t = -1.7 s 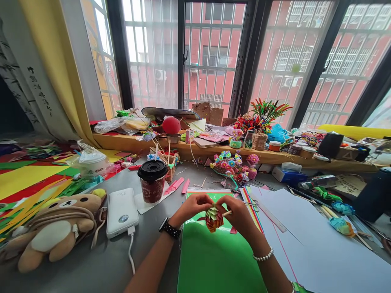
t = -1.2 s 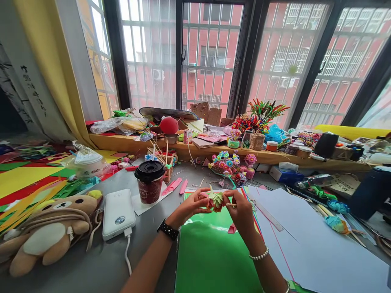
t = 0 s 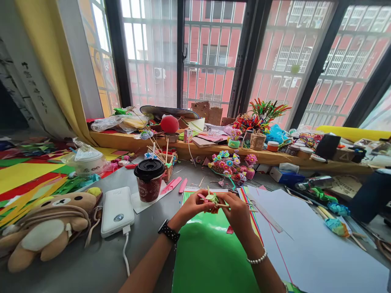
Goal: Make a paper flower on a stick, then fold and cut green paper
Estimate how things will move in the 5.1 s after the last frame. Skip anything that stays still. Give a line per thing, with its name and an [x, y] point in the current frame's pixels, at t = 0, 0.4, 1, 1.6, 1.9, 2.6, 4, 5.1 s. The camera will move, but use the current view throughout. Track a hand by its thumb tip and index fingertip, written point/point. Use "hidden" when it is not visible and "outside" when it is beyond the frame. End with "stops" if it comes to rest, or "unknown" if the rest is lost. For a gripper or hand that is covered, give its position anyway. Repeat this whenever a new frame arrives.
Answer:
multicolored paper flower: [211, 203] [212, 200] [213, 198] [213, 194] [209, 190] [209, 197] [210, 200] [209, 197]
thin wooden stick: [227, 206] [230, 202] [230, 198] [231, 194] [230, 196] hidden hidden [238, 204]
left hand: [216, 206]/[214, 197] [213, 203]/[211, 193] [212, 201]/[207, 178] [207, 195]/[205, 174] [215, 205]/[208, 179] [214, 205]/[215, 192] [215, 213]/[214, 196] [215, 209]/[213, 186]
right hand: [221, 200]/[215, 197] [220, 201]/[215, 197] [224, 196]/[219, 194] [224, 194]/[222, 191] [221, 196]/[220, 189] [215, 203]/[220, 204] [215, 202]/[218, 208] [213, 201]/[215, 209]

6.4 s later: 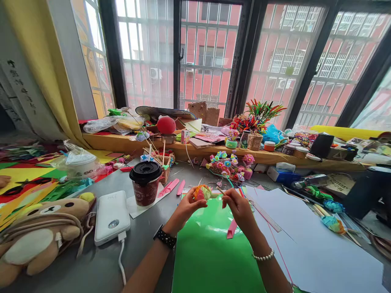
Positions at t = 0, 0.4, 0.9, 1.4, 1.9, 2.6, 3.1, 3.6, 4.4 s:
multicolored paper flower: [201, 194] [206, 198] [207, 199] [208, 201] [211, 195] [211, 195] [211, 199] [208, 198] [208, 197]
thin wooden stick: [227, 196] [238, 206] [238, 209] [235, 213] [243, 207] [244, 207] [243, 210] [238, 210] [240, 213]
left hand: [207, 200]/[206, 188] [209, 205]/[207, 195] [211, 209]/[208, 196] [212, 210]/[210, 199] [210, 204]/[210, 200] [209, 204]/[213, 204] [209, 205]/[214, 206] [202, 190]/[208, 193] [207, 195]/[213, 191]
right hand: [223, 195]/[221, 200] [217, 203]/[219, 204] [215, 206]/[216, 204] [213, 208]/[217, 209] [215, 202]/[215, 205] [213, 204]/[211, 206] [211, 205]/[213, 208] stops

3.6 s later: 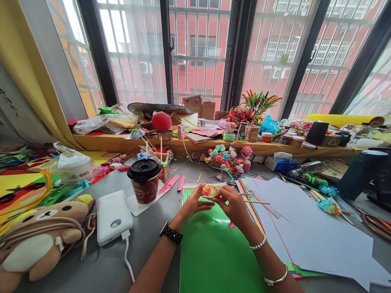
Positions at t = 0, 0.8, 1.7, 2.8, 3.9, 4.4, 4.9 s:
thin wooden stick: [238, 201] [241, 203] [244, 201] [243, 209] [234, 199] [236, 199] [238, 203]
left hand: [202, 185]/[208, 187] [208, 189]/[213, 184] [210, 199]/[213, 197] [209, 199]/[213, 201] [201, 187]/[208, 192] [202, 186]/[209, 188] [202, 185]/[209, 186]
right hand: [214, 198]/[215, 201] [213, 199]/[213, 203] [215, 198]/[217, 201] [212, 200]/[214, 202] [207, 203]/[208, 206] [208, 203]/[209, 204] [209, 203]/[209, 203]

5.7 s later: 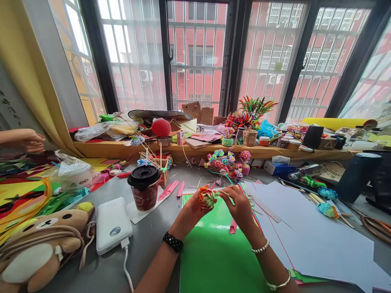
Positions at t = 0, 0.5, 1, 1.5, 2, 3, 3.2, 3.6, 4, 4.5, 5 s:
multicolored paper flower: [207, 199] [205, 194] [206, 194] [207, 201] [210, 208] [214, 213] [214, 217] stops
thin wooden stick: [225, 193] [227, 198] [228, 200] [231, 204] [235, 205] [236, 202] stops
left hand: [201, 190]/[208, 186] [203, 194]/[205, 187] [212, 200]/[209, 203] [209, 196]/[211, 216] [216, 209]/[218, 197] [214, 206]/[213, 206] [213, 207]/[211, 208] [213, 205]/[210, 205] [212, 206]/[211, 201] [213, 204]/[210, 203] [212, 206]/[210, 205]
right hand: [221, 194]/[219, 192] [218, 196]/[217, 198] [219, 195]/[220, 202] [217, 201]/[211, 199] [215, 200]/[211, 199] [215, 200]/[216, 205] [214, 203]/[215, 207] stops

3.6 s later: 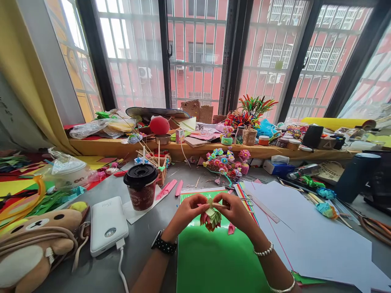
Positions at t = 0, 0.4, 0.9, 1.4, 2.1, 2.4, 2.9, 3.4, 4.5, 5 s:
multicolored paper flower: [211, 218] [211, 218] [212, 216] [211, 216] [211, 219] [211, 217] [210, 206] [209, 207] [207, 205] [207, 204]
thin wooden stick: [233, 201] [233, 201] [233, 201] [234, 202] [233, 202] [232, 201] [231, 204] [229, 204] [229, 203] [228, 209]
left hand: [211, 206]/[208, 206] [211, 207]/[210, 202] [212, 205]/[209, 204] [211, 207]/[208, 206] [212, 207]/[211, 208] [211, 206]/[210, 206] [215, 210]/[212, 201] [214, 205]/[213, 201] [217, 212]/[214, 199] [216, 210]/[214, 196]
right hand: [213, 206]/[214, 207] [213, 206]/[214, 206] [215, 206]/[214, 205] [214, 205]/[213, 207] [214, 206]/[212, 209] [214, 205]/[213, 208] [217, 201]/[215, 195] [219, 201]/[213, 200] stops

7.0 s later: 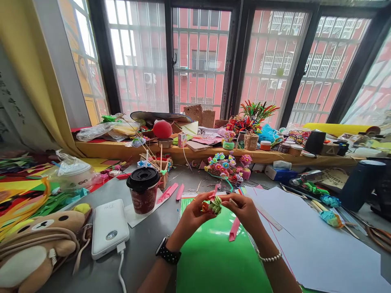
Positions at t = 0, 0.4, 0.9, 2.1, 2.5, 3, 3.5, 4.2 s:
multicolored paper flower: [212, 205] [213, 209] [205, 198] [207, 203] [208, 202] [210, 204] [208, 204] [211, 202]
thin wooden stick: [233, 203] [234, 207] [234, 195] [232, 213] [234, 211] [240, 208] [240, 210] [239, 218]
left hand: [216, 216]/[214, 193] [220, 226]/[218, 196] [201, 201]/[205, 197] [201, 195]/[213, 201] [202, 196]/[208, 195] [213, 210]/[214, 205] [212, 211]/[212, 210] [211, 209]/[215, 209]
right hand: [222, 202]/[219, 200] [219, 209]/[217, 203] [234, 191]/[229, 189] [215, 212]/[213, 210] [215, 208]/[213, 209] [216, 207]/[213, 208] [214, 207]/[212, 211] [213, 208]/[217, 214]

